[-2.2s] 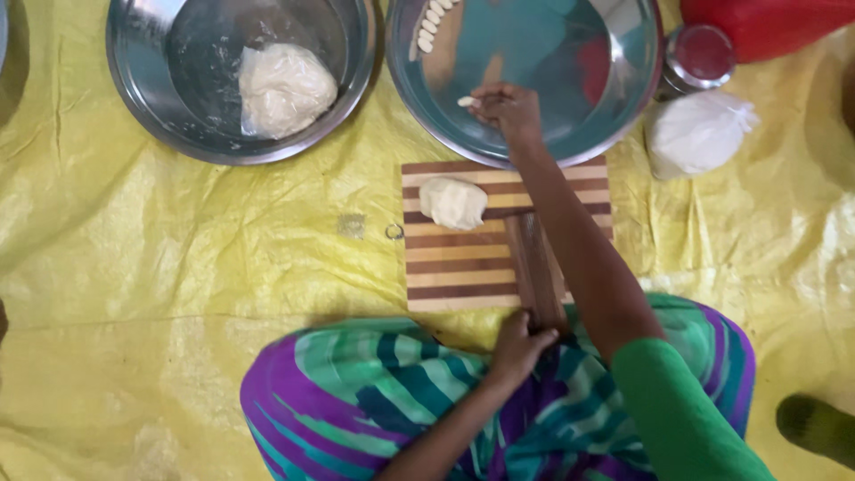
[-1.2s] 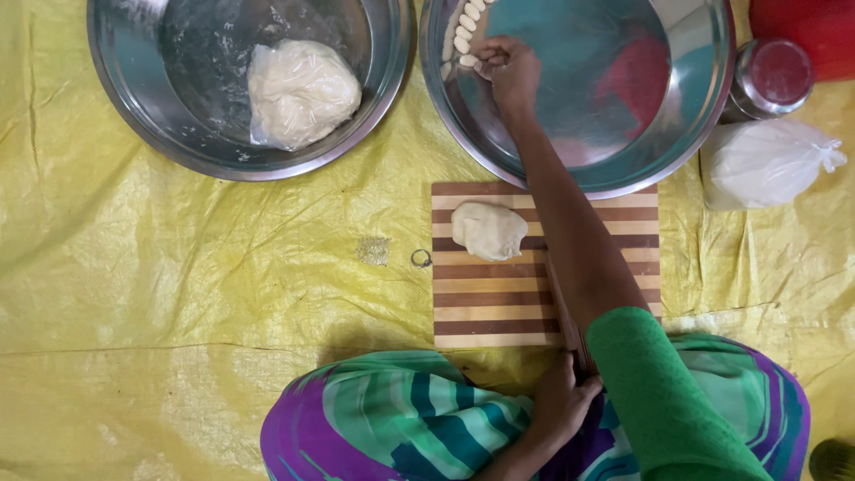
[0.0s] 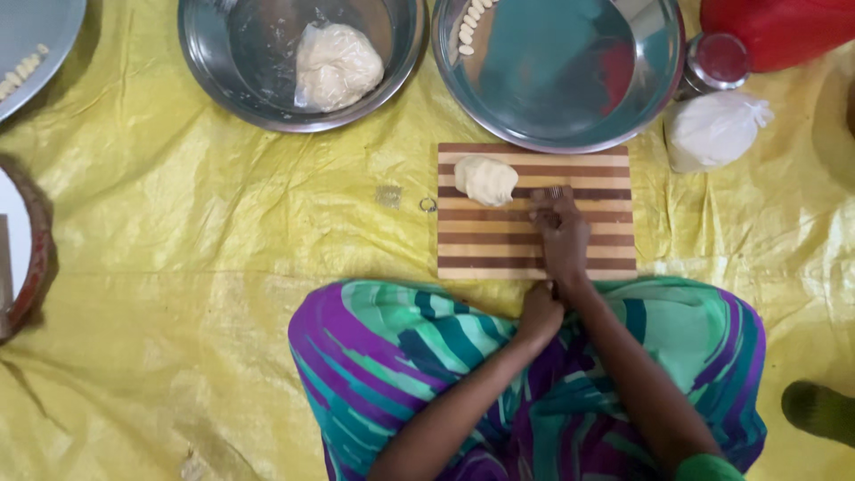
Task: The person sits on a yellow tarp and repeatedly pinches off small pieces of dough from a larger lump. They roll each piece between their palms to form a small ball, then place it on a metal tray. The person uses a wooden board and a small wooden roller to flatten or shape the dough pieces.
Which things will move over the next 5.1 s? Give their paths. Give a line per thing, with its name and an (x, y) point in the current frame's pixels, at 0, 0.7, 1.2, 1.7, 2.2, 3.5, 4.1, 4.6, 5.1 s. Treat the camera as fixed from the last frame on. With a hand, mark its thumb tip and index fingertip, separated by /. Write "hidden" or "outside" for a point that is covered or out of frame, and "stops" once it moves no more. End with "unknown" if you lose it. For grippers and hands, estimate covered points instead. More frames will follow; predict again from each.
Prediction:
ridged wooden paddle: (550, 220) (577, 232) stops
left hand: (562, 297)/(561, 293) (487, 232)/(477, 223) (477, 233)/(491, 190) (478, 226)/(503, 192) (474, 225)/(503, 191) (477, 224)/(503, 196) (481, 221)/(504, 197) (479, 227)/(502, 202) (536, 263)/(528, 222)
right hand: (535, 216)/(535, 211) (553, 246)/(540, 232) (513, 226)/(525, 202) (501, 209)/(513, 191) (510, 210)/(514, 200) (508, 209)/(511, 198) (503, 207)/(511, 202) (533, 233)/(524, 232) (529, 284)/(535, 268)

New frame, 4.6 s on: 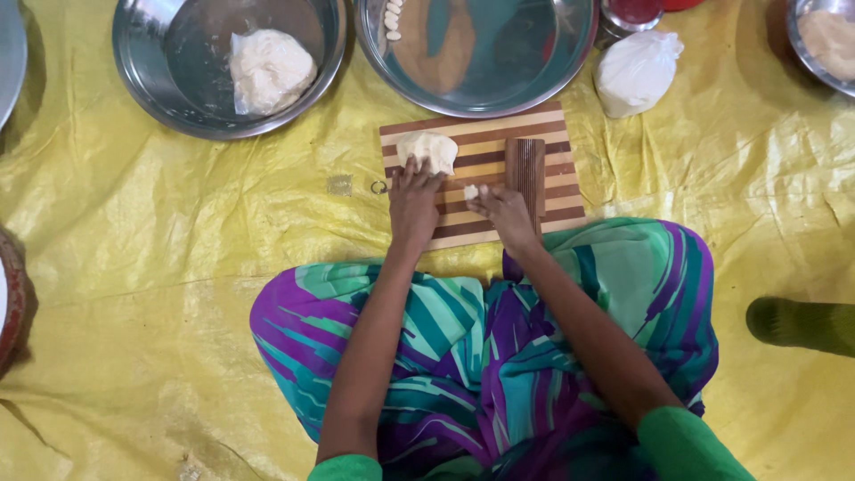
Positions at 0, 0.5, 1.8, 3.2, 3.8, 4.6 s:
left hand: (428, 195)/(446, 168) (473, 212)/(467, 180) (441, 210)/(462, 184) (416, 202)/(450, 178) (433, 202)/(451, 181) (439, 202)/(459, 186)
right hand: (477, 192)/(470, 193) (473, 235)/(476, 219) (449, 218)/(468, 185) (445, 217)/(459, 185) (444, 204)/(464, 175) (435, 214)/(449, 178)

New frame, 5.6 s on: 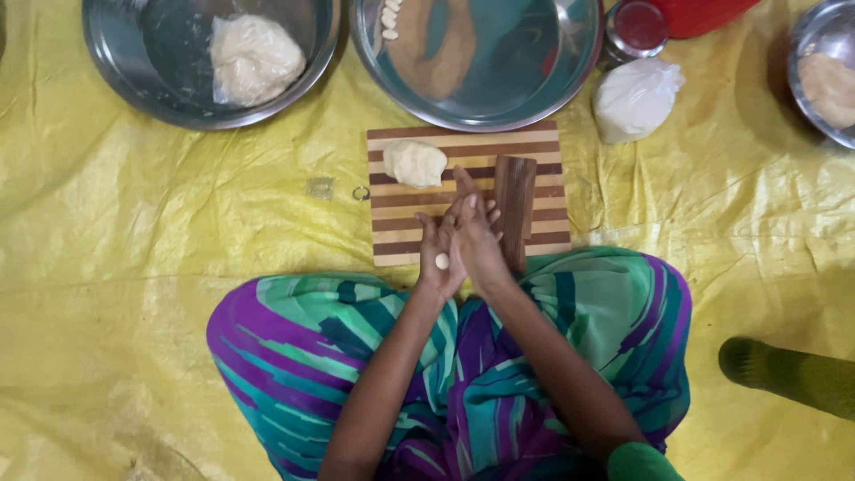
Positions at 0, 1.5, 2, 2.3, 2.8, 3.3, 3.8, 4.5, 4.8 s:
ridged wooden paddle: (514, 210) (514, 210) (514, 210) (514, 210) (492, 222) (476, 228) (498, 244) stops
small dough piece: (442, 261) (549, 244) (548, 241) (547, 240) (528, 244) (509, 253) (516, 247) (498, 242) (494, 239)
left hand: (415, 215)/(468, 195) (479, 264)/(477, 247) (478, 268)/(479, 255) (484, 261)/(470, 262) (495, 261)/(488, 258) (494, 271)/(477, 259) (501, 285)/(487, 272) (500, 281)/(491, 273) (498, 276)/(491, 273)
right hand: (460, 211)/(449, 187) (534, 231)/(533, 230) (533, 231)/(534, 225) (533, 231)/(532, 225) (516, 235)/(522, 235) (506, 244)/(501, 233) (511, 238)/(511, 223) (496, 240)/(496, 227) (495, 239)/(497, 218)

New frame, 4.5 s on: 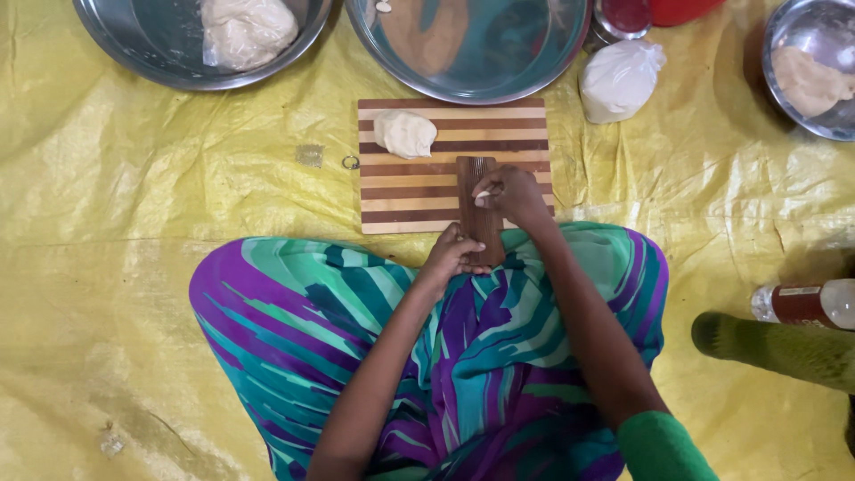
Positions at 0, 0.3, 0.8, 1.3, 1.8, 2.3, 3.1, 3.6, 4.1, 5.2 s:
ridged wooden paddle: (480, 212) (478, 212) (479, 211) (481, 213) (479, 212) (480, 212) (497, 212) stops
small dough piece: (481, 199) (478, 199) (479, 190) (479, 176) (478, 164) (476, 159) (448, 79) (420, 56) (395, 34) (395, 34)
left hand: (481, 244)/(472, 238) (479, 240)/(472, 238) (478, 241)/(472, 233) (480, 241)/(474, 236) (479, 240)/(475, 237) (480, 241)/(474, 239) (438, 197)/(443, 198) (427, 170)/(431, 168) (425, 172)/(431, 170) (410, 199)/(414, 197)
right hand: (478, 205)/(478, 192) (477, 205)/(479, 185) (480, 192)/(495, 167) (492, 157)/(497, 149) (489, 158)/(482, 146) (485, 161)/(481, 152) (457, 72)/(457, 73) unknown

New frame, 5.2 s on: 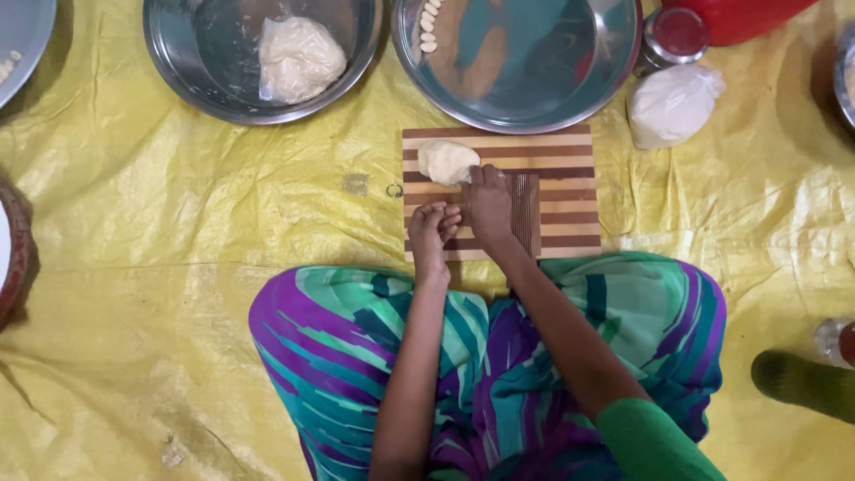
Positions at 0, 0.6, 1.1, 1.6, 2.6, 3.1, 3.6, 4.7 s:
right hand: (467, 187)/(472, 176) (476, 182)/(476, 173) (470, 178)/(475, 172) (466, 179)/(466, 169) (471, 176)/(477, 173) (470, 180)/(477, 168) (468, 176)/(473, 172) (469, 217)/(467, 210)

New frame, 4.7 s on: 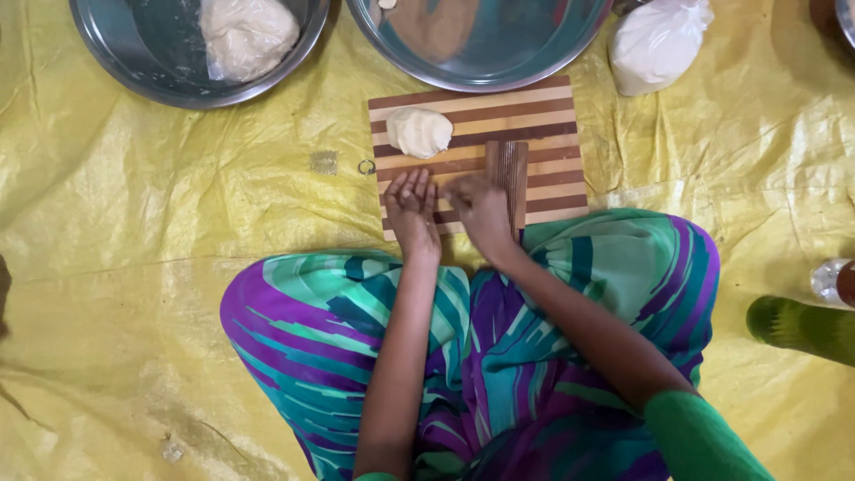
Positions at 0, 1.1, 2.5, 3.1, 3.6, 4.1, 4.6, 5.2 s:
small dough piece: hidden (450, 218) hidden outside hidden hidden hidden (474, 230)
left hand: (405, 185)/(407, 174) (432, 170)/(463, 160) (484, 365)/(523, 302) (587, 472)/(616, 369) outside/(596, 397) (466, 225)/(500, 180) (419, 186)/(441, 163) (417, 179)/(423, 155)
right hand: (449, 196)/(446, 189) (462, 215)/(465, 202) outside/(557, 402) outside outside (534, 268)/(533, 180) (483, 195)/(465, 151) (478, 186)/(467, 152)

